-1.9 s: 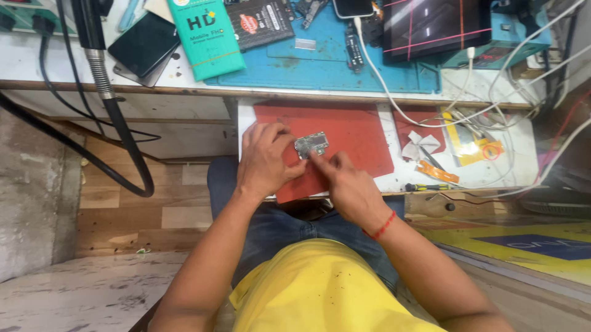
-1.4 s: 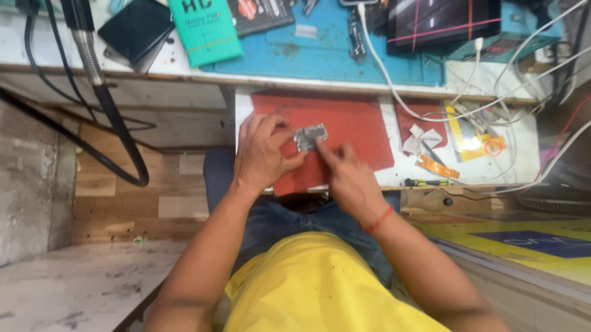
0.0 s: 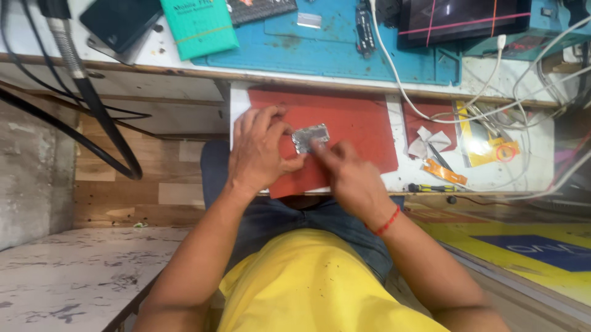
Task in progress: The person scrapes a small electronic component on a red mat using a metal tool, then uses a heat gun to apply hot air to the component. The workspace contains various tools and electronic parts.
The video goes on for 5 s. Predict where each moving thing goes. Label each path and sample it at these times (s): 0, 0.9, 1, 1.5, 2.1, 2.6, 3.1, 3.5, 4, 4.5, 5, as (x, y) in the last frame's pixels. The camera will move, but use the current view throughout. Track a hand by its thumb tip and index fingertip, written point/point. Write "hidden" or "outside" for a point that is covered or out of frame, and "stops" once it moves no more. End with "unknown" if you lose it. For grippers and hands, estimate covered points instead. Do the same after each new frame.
purple toothbrush: (317, 147) (322, 142) (324, 139) (317, 145) (326, 129) (325, 130) (324, 128) (315, 141) (310, 144) (318, 141) (321, 138)
right hand: (338, 171)/(316, 142) (342, 165)/(322, 136) (343, 167)/(325, 136) (342, 168)/(321, 141) (346, 159)/(331, 130) (344, 162)/(327, 134) (340, 156)/(327, 131) (336, 169)/(315, 142) (329, 167)/(307, 135) (342, 164)/(320, 137) (343, 165)/(322, 137)

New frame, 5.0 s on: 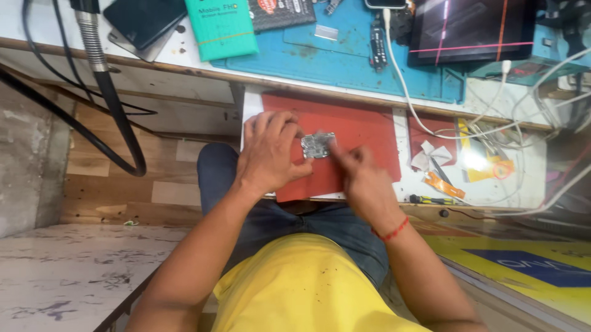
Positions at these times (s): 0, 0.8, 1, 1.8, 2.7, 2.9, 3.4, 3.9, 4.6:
small phone circuit board: (318, 145) (317, 144) (317, 143) (323, 134) (321, 147) (327, 145) (332, 148) (329, 142) (327, 143)
purple toothbrush: (331, 146) (335, 135) (330, 144) (325, 143) (337, 150) (323, 156) stops
left hand: (308, 163)/(298, 136) (309, 162)/(301, 134) (309, 162)/(300, 135) (312, 154)/(304, 126) (313, 164)/(305, 137) (316, 164)/(307, 137) (317, 164)/(314, 139) (315, 161)/(306, 137) (314, 160)/(308, 134)
right hand: (350, 173)/(332, 144) (354, 165)/(339, 140) (348, 173)/(331, 146) (345, 171)/(329, 141) (349, 174)/(335, 146) (342, 181)/(328, 154) stops

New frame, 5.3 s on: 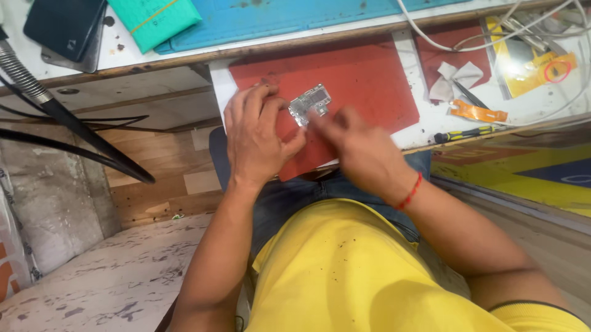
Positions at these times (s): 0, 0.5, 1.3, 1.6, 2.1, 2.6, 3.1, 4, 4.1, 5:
small phone circuit board: (309, 104) (308, 101) (303, 109) (301, 110) (300, 114) (296, 113) (297, 118) (300, 108) (301, 104) (301, 101)
purple toothbrush: (312, 116) (300, 120) (312, 106) (306, 106) (316, 100) (318, 101) (318, 110) (315, 119) (325, 100) (310, 113)
right hand: (346, 138)/(314, 110) (338, 144)/(305, 115) (341, 133)/(316, 106) (339, 137)/(310, 105) (349, 135)/(321, 104) (343, 132)/(324, 104) (345, 140)/(323, 111) (339, 142)/(313, 113) (349, 135)/(328, 102) (331, 135)/(307, 101)

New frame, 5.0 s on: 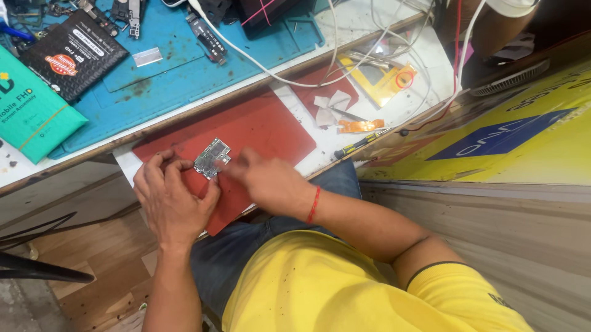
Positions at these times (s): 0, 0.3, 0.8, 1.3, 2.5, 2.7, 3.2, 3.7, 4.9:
purple toothbrush: (222, 166) (225, 150) (225, 156) (225, 146) (232, 146) (283, 138) (279, 141) (306, 123) (306, 123)
black hot air gun with hose: outside outside outside outside outside outside outside (159, 232) (162, 227)
left hand: (214, 181)/(189, 168) (214, 182)/(189, 168) (216, 180)/(190, 165) (214, 182)/(188, 166) (215, 184)/(185, 164) (149, 185)/(102, 181) outside (181, 236)/(167, 224) (186, 207)/(177, 194)
right hand: (250, 179)/(218, 155) (257, 174)/(226, 150) (255, 171)/(225, 147) (260, 174)/(228, 154) (260, 165)/(233, 148) (287, 149)/(276, 123) (284, 165)/(277, 143) (225, 194)/(207, 169) (250, 157)/(229, 143)

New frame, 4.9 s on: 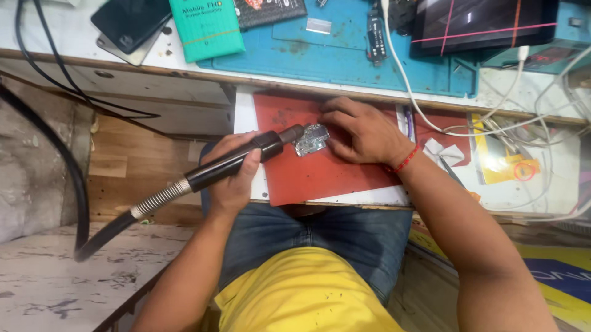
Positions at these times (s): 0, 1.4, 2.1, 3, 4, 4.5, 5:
right hand: (333, 141)/(322, 118) (328, 130)/(318, 112) stops

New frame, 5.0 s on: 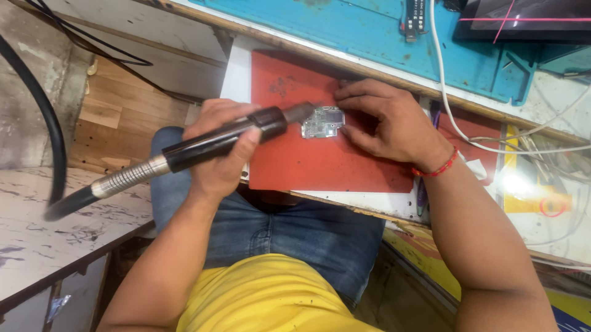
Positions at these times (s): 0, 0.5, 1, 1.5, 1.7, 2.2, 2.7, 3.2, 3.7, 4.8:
black hot air gun with hose: (226, 139) (231, 139) (238, 148) (232, 151) (234, 145) (236, 154) (238, 157) (234, 153) (229, 144) (221, 143)
left hand: (261, 135)/(258, 114) (266, 134)/(260, 112) (269, 143)/(266, 118) (264, 146)/(261, 121) (267, 142)/(263, 118) (267, 148)/(265, 125) (271, 150)/(267, 125) (269, 150)/(265, 126) (266, 142)/(261, 118) (260, 141)/(256, 122)

